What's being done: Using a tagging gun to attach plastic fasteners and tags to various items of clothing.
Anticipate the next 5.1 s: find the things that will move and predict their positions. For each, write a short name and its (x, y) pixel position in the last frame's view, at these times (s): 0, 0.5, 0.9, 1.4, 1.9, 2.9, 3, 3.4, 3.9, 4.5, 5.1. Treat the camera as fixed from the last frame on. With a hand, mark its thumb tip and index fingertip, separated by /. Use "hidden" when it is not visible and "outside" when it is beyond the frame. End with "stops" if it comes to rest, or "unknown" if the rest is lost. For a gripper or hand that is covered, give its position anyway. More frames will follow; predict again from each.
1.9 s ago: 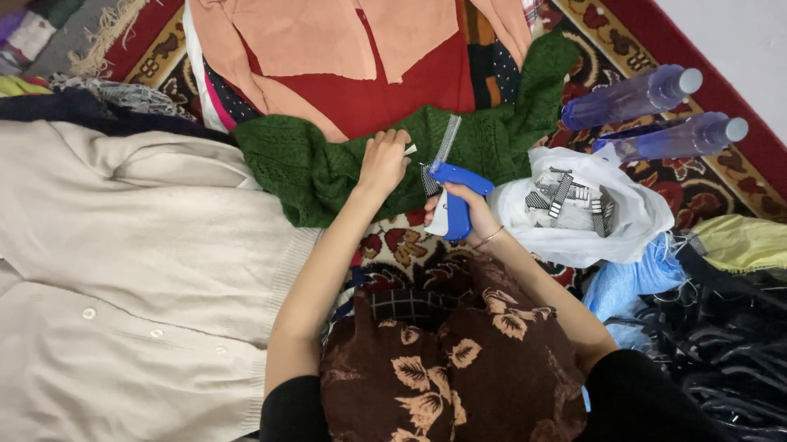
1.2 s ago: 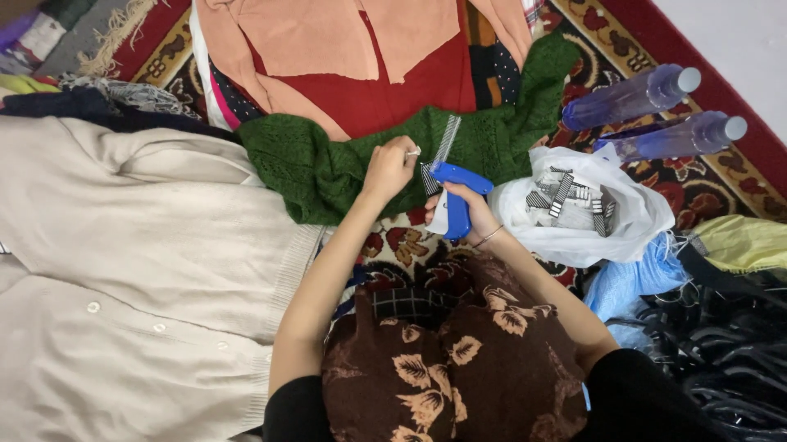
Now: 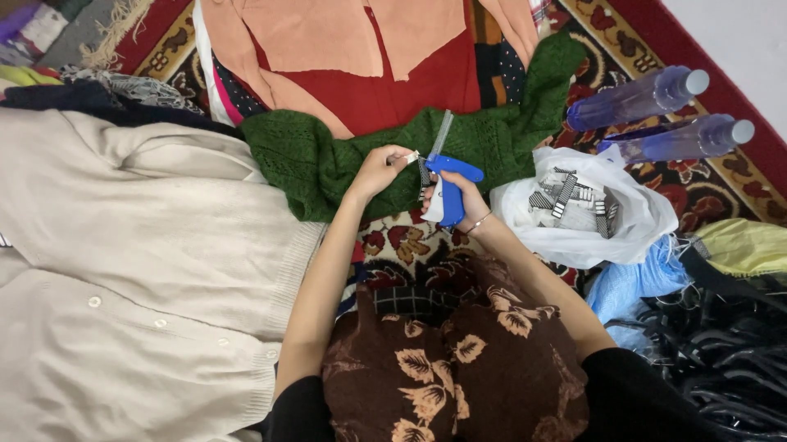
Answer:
blue tagging gun: (453, 180) (452, 181) (452, 181) (451, 179) (448, 178) (443, 182) (443, 182) (442, 182) (440, 179) (435, 182) (428, 184)
black-and-white striped tag: (424, 174) (425, 175) (425, 175) (424, 174) (421, 173) (416, 178) (416, 178) (415, 178) (415, 179) (410, 177) (402, 177)
left hand: (407, 163)/(413, 155) (407, 163)/(413, 155) (407, 161)/(413, 154) (407, 162)/(413, 153) (405, 161)/(408, 153) (401, 162)/(404, 150) (401, 162)/(404, 150) (401, 163)/(404, 150) (402, 162)/(405, 152) (400, 170)/(399, 150) (394, 172)/(393, 149)
right hand: (446, 171)/(434, 177) (446, 171)/(434, 178) (446, 171)/(435, 177) (444, 170)/(434, 176) (440, 169)/(432, 175) (436, 171)/(426, 179) (435, 171)/(425, 179) (433, 173)/(425, 181) (424, 175)/(421, 187) (419, 187)/(418, 187) (414, 191)/(417, 183)

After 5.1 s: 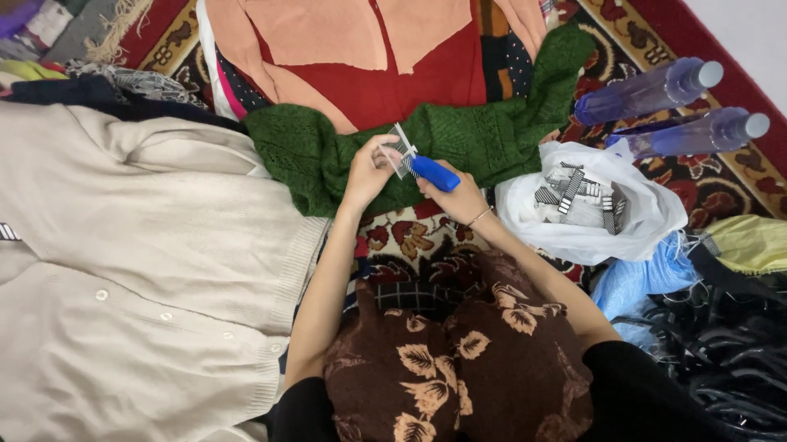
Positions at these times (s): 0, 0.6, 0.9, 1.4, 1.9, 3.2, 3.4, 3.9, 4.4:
right hand: (420, 183)/(424, 174) (417, 179)/(418, 168) (416, 177)/(416, 168) (415, 176)/(414, 164) (411, 179)/(419, 165) (427, 167)/(421, 183) stops

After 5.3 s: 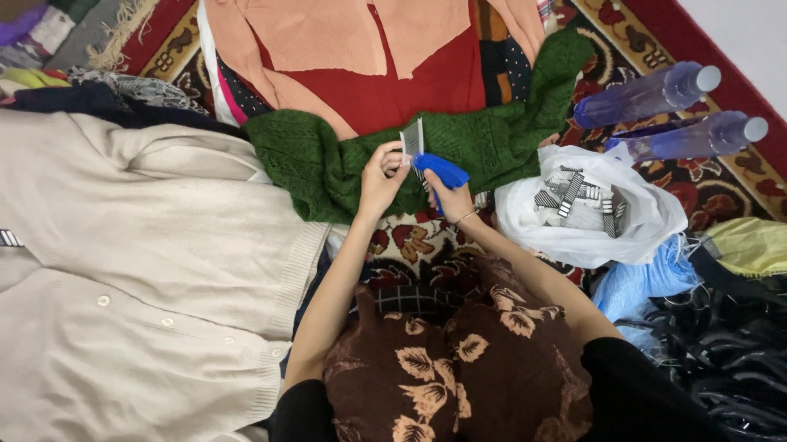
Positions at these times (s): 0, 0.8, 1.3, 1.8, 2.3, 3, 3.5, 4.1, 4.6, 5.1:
blue tagging gun: (441, 173) (442, 175) (461, 173) (457, 174) (456, 175) (455, 176) (453, 177) (452, 177) (452, 179) (469, 172)
left hand: (409, 168)/(403, 145) (406, 167)/(400, 149) (405, 167)/(409, 151) (412, 169)/(415, 157) (412, 163)/(409, 161) (412, 161)/(408, 159) (412, 161)/(408, 158) (410, 158)/(406, 155) stops
right hand: (428, 170)/(431, 191) (429, 171)/(431, 195) (450, 167)/(445, 189) (443, 167)/(435, 189) (441, 167)/(434, 188) (441, 171)/(432, 193) (437, 173)/(429, 198) (437, 176)/(432, 196) (433, 178)/(429, 202) (447, 170)/(439, 186)

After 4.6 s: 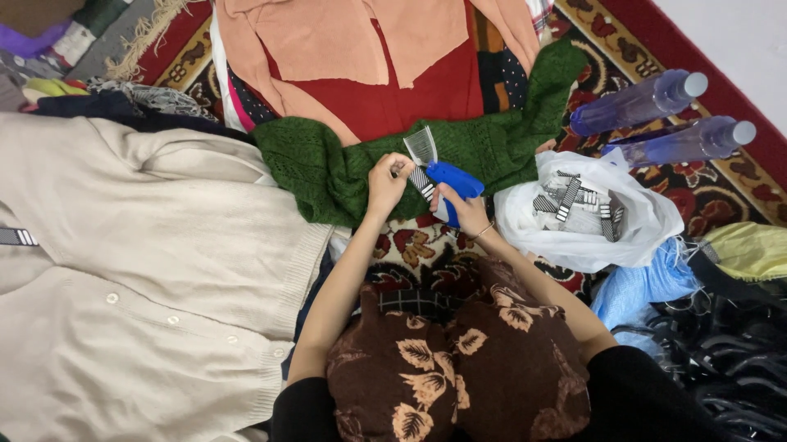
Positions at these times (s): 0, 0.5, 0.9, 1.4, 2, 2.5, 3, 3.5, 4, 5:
blue tagging gun: (455, 184) (471, 177) (493, 172) (495, 171) (509, 154) (495, 141) (521, 125) (474, 118) (469, 123) (454, 142)
left hand: (414, 167)/(411, 165) (410, 166)/(406, 165) (412, 166)/(408, 164) (416, 168)/(413, 164) (404, 172)/(397, 154) (382, 200)/(342, 148) (358, 240)/(350, 163) (370, 205)/(349, 163) (371, 205)/(341, 149) (370, 184)/(352, 164)
right hand: (437, 184)/(434, 207) (450, 175)/(443, 191) (481, 164)/(461, 182) (481, 165)/(466, 176) (482, 154)/(492, 144) (476, 154)/(488, 132) (498, 140)/(503, 107) (466, 139)/(477, 118) (461, 151)/(472, 124) (459, 164)/(462, 143)

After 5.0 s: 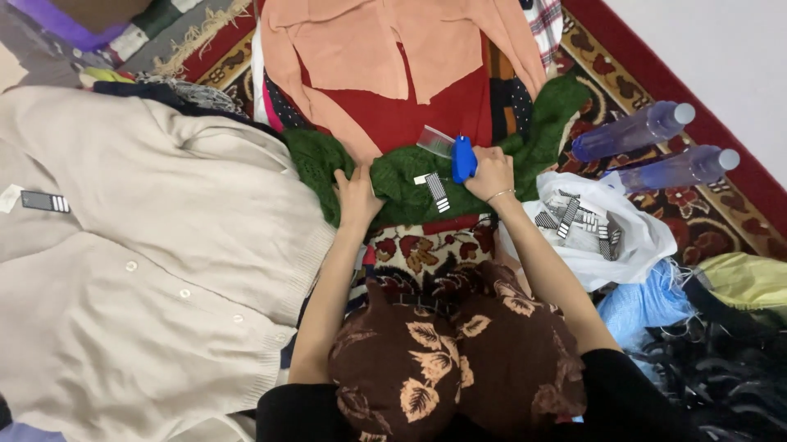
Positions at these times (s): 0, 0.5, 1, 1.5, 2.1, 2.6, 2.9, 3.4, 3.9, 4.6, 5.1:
blue tagging gun: (464, 160) (483, 147) (501, 121) (495, 111) (496, 113) (533, 107) (544, 102) (534, 99) (526, 106) (510, 93) (488, 85)
green knitted cardigan: (427, 182) (424, 170) (428, 151) (421, 149) (431, 145) (458, 129) (468, 132) (467, 125) (461, 130) (444, 138) (397, 146)
black-and-white striped tag: (438, 193) (440, 182) (451, 150) (431, 173) (441, 167) (473, 150) (486, 150) (486, 144) (483, 148) (469, 152) (426, 164)
left hand: (382, 192)/(367, 172) (403, 177)/(374, 146) (403, 168)/(378, 144) (382, 162)/(344, 142) (388, 169)/(363, 139) (407, 131)/(397, 110) (415, 141)/(405, 120) (419, 128)/(402, 111) (416, 138)/(396, 122) (402, 133)/(386, 125) (344, 145)/(329, 139)
right hand: (467, 180)/(471, 161) (469, 163)/(485, 142) (472, 139)/(498, 119) (472, 133)/(493, 118) (473, 135)/(494, 118) (505, 127)/(523, 116) (521, 120)/(539, 112) (515, 115)/(530, 104) (516, 123)/(533, 107) (512, 118)/(516, 99) (455, 107)/(467, 61)

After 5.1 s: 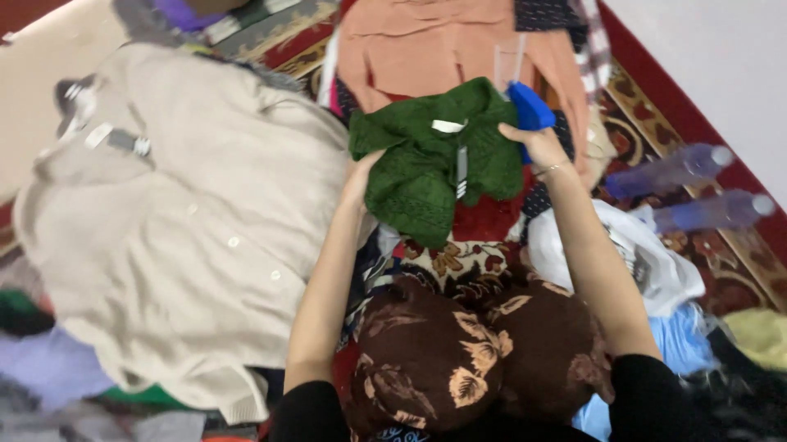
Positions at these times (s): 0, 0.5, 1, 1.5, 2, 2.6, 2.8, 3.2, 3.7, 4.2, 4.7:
blue tagging gun: (530, 110) (414, 96) (312, 125) (233, 182) (246, 166) (257, 163) (265, 158) (220, 105) (90, 41) (129, 48) (151, 96)
green knitted cardigan: (437, 153) (331, 171) (264, 219) (243, 281) (239, 280) (232, 276) (238, 267) (215, 240) (134, 207) (183, 208) (188, 216)
black-and-white striped tag: (462, 172) (364, 186) (294, 225) (279, 276) (274, 272) (245, 267) (252, 260) (206, 210) (68, 165) (115, 165) (114, 166)
left hand: (386, 146)/(371, 142) (264, 179)/(269, 159) (186, 252)/(192, 230) (171, 304)/(160, 307) (178, 340)/(149, 334) (154, 338)/(132, 327) (158, 328)/(129, 314) (104, 296)/(66, 280) outside (8, 235)/(21, 246) (31, 252)/(24, 255)
right hand: (497, 126)/(514, 88) (394, 131)/(387, 79) (297, 169)/(284, 113) (233, 225)/(220, 188) (254, 202)/(251, 178) (276, 199)/(233, 166) (283, 186)/(254, 170) (235, 131)/(219, 110) (112, 55)/(98, 39) (138, 80)/(153, 69) (141, 118)/(163, 112)

